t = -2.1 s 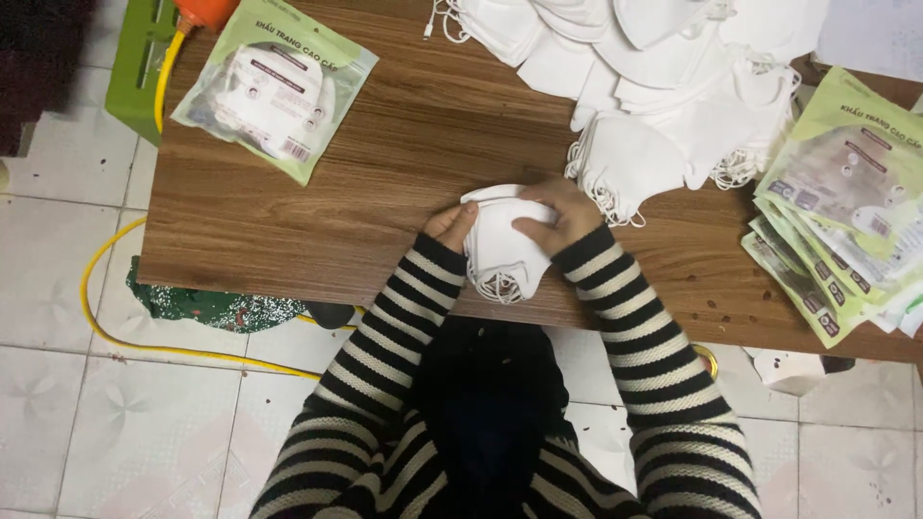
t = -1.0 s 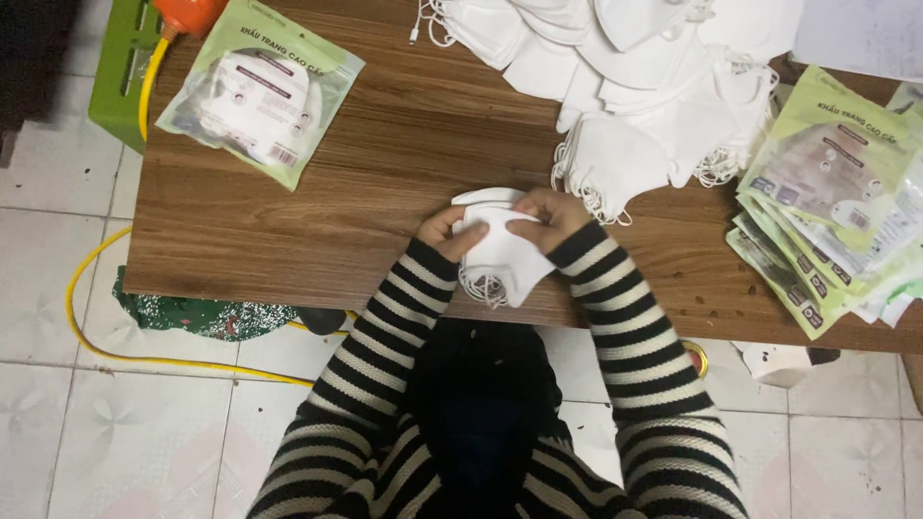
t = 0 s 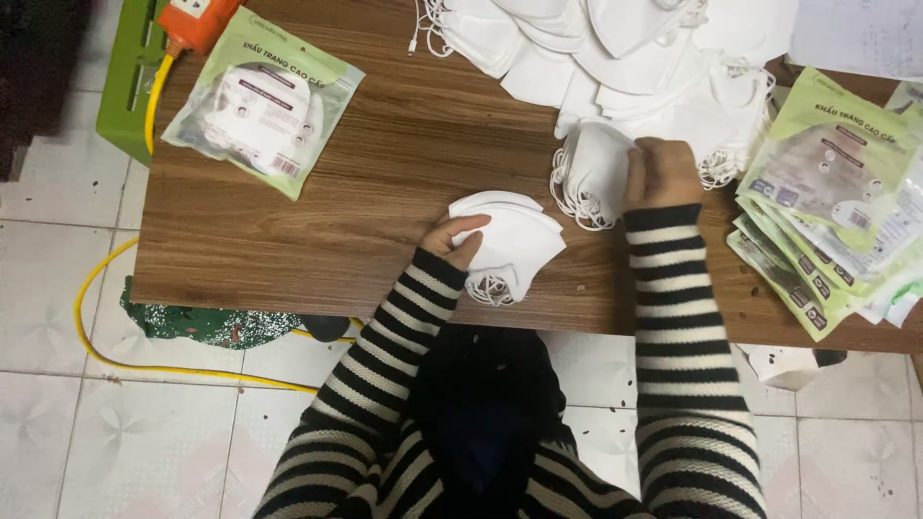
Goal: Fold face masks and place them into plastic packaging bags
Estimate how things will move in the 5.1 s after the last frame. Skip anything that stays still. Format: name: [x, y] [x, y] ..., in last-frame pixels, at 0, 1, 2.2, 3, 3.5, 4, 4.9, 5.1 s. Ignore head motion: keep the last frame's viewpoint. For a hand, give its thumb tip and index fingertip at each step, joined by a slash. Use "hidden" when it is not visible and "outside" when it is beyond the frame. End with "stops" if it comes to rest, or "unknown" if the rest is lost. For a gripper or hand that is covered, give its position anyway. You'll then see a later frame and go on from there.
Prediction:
white face mask: hidden [599, 163] [514, 253] hidden hidden hidden hidden hidden
left hand: [482, 240]/[488, 222] [479, 219]/[485, 217] stops
right hand: [633, 146]/[635, 141] [600, 175]/[634, 135] [524, 227]/[530, 208] [592, 156]/[606, 141] [602, 178]/[639, 135] [611, 176]/[631, 146] [630, 157]/[635, 148] [637, 158]/[648, 158]

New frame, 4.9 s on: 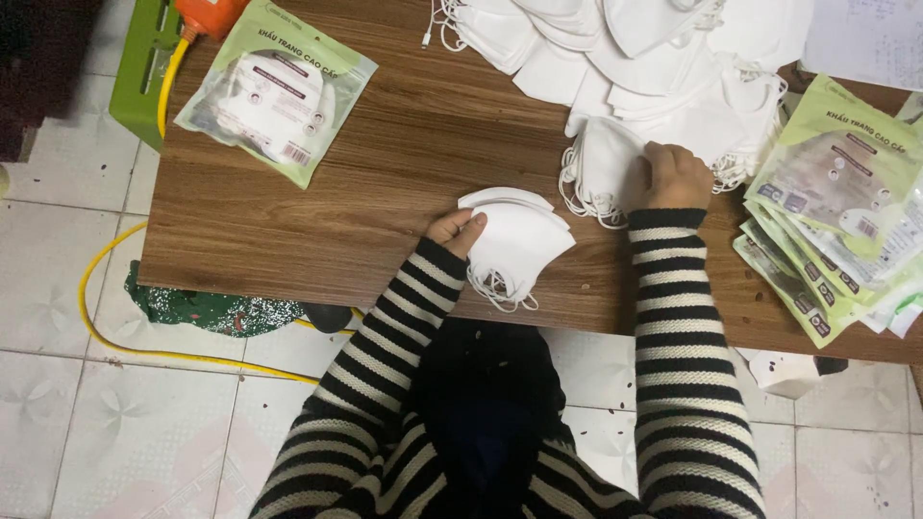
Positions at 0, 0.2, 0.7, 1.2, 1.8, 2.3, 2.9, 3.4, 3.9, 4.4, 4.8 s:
white face mask: [609, 164] [612, 166] [579, 200] [523, 252] [566, 254] [516, 250] hidden hidden hidden hidden hidden
white face mask: hidden hidden hidden hidden hidden [622, 162] [614, 161] [556, 212] hidden hidden hidden
white face mask: hidden hidden hidden hidden hidden hidden hidden hidden [613, 154] [610, 160] [606, 175]
right hand: [644, 161]/[649, 152] [651, 162]/[662, 163] [615, 164]/[631, 162] [542, 211]/[556, 205] [580, 203]/[591, 195] [524, 207]/[534, 200] [626, 182]/[663, 143] [585, 198]/[594, 191] [594, 175]/[598, 170] [611, 185]/[647, 146] [628, 170]/[636, 166]

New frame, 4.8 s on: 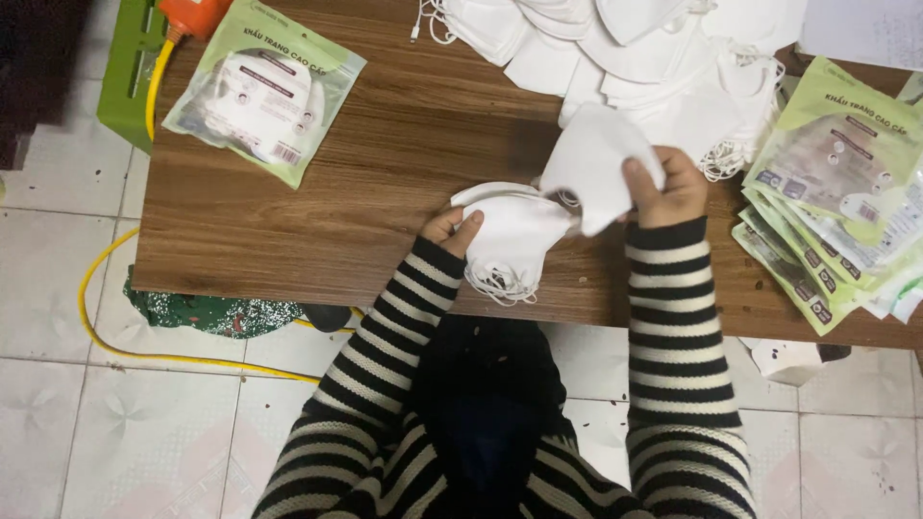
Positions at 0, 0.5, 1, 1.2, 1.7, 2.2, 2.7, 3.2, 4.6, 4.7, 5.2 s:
stack of white face masks: [511, 238] [507, 239] [514, 239] [514, 238] [513, 236] [511, 236] [502, 238] [513, 238] [528, 224] [524, 228] [525, 236]
white face mask: [600, 166] [518, 239] hidden hidden hidden hidden hidden hidden hidden hidden hidden
white face mask: hidden [603, 148] [603, 148] [603, 148] [599, 144] [594, 167] [512, 241] hidden hidden hidden hidden
white face mask: hidden hidden hidden hidden hidden hidden [592, 148] [592, 148] [567, 232] [559, 238] [532, 245]
left hand: [483, 206]/[490, 212] [476, 195]/[495, 220] [484, 205]/[493, 210] [484, 206]/[492, 204] [483, 207]/[491, 204] [481, 208]/[490, 206] [471, 191]/[490, 218] [489, 211]/[494, 212] [508, 197]/[519, 187] [505, 204]/[520, 197] [498, 225]/[502, 217]
right hand: [622, 160]/[630, 155] [540, 220]/[544, 223] [589, 169]/[598, 160] [609, 174]/[640, 139] [605, 173]/[639, 134] [638, 147]/[641, 142] [544, 212]/[549, 209] [595, 166]/[613, 150] [601, 220]/[605, 214] [588, 226]/[592, 219] [585, 209]/[591, 204]

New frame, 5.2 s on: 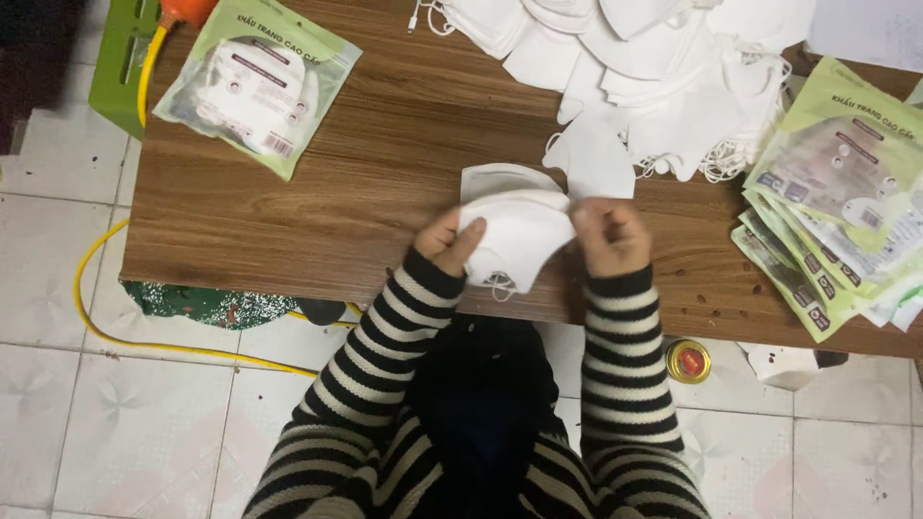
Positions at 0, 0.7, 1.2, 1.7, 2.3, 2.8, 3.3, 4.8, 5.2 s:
stack of white face masks: [513, 231] [501, 220] [499, 225] [503, 232] [432, 192] [508, 214] [505, 218] stops
white face mask: [594, 156] [623, 153] [526, 236] [503, 242] hidden hidden hidden hidden hidden
small bunch of white face masks: hidden hidden hidden hidden [508, 204] [631, 126] [601, 128] stops
left hand: [486, 219]/[491, 211] [454, 194]/[465, 190] [455, 200]/[466, 188] [469, 210]/[472, 194] [394, 174]/[409, 175] [478, 188]/[483, 179] [480, 189]/[487, 179] [483, 192]/[491, 186] [482, 194]/[489, 187]
right hand: [577, 205]/[584, 200] [642, 172]/[647, 171] [562, 230]/[569, 223] [536, 235]/[541, 230] [505, 218]/[543, 166] [631, 163]/[693, 115] [643, 151]/[667, 132] [627, 163]/[675, 115] [628, 166]/[667, 125]

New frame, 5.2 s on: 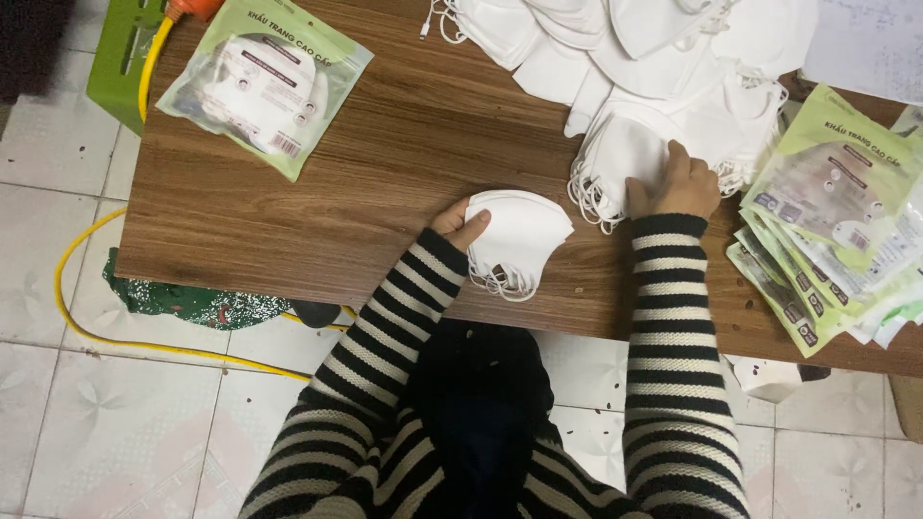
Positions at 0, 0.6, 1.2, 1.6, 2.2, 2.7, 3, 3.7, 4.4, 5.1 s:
white face mask: [623, 153] [550, 227] hidden hidden hidden hidden hidden hidden hidden hidden
white face mask: hidden hidden hidden [624, 153] [625, 155] [600, 189] [526, 241] hidden hidden hidden
white face mask: hidden hidden hidden hidden hidden hidden hidden [624, 154] [625, 172] [517, 240]
right hand: [633, 185]/[672, 147] [555, 230]/[574, 213] [579, 196]/[601, 186] [632, 188]/[666, 158] [640, 188]/[668, 154] [639, 179]/[660, 166] [560, 222]/[562, 203] [625, 185]/[663, 152] [658, 176]/[672, 163] [557, 212]/[562, 207]

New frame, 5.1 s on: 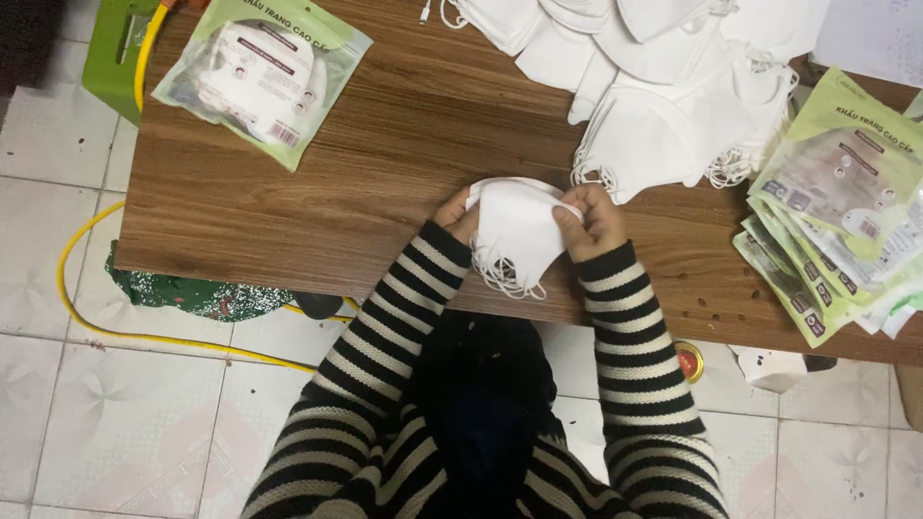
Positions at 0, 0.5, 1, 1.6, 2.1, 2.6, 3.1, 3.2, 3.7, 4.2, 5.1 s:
stack of white face masks: [513, 231] [515, 231] [518, 232] [524, 237] [523, 236] [518, 233] [517, 251] [522, 258] [521, 250] [521, 252] [509, 263]
white face mask: hidden hidden hidden [636, 139] [628, 159] [523, 233] hidden hidden hidden hidden hidden
left hand: [489, 192]/[497, 183] [487, 195]/[499, 186] [492, 196]/[501, 183] [499, 216]/[489, 170] [499, 214]/[492, 176] [502, 211]/[484, 168] [491, 220]/[485, 182] [497, 225]/[502, 200] [503, 213]/[534, 208] [469, 217]/[500, 229] [512, 244]/[508, 225]
right hand: [560, 205]/[565, 200] [561, 198]/[572, 199] [553, 205]/[562, 200] [640, 172]/[687, 137] [671, 163]/[691, 159] [549, 213]/[558, 198] [554, 242]/[543, 218] [545, 249]/[539, 229] [514, 264]/[528, 239] [510, 261]/[518, 244] [517, 269]/[518, 247]

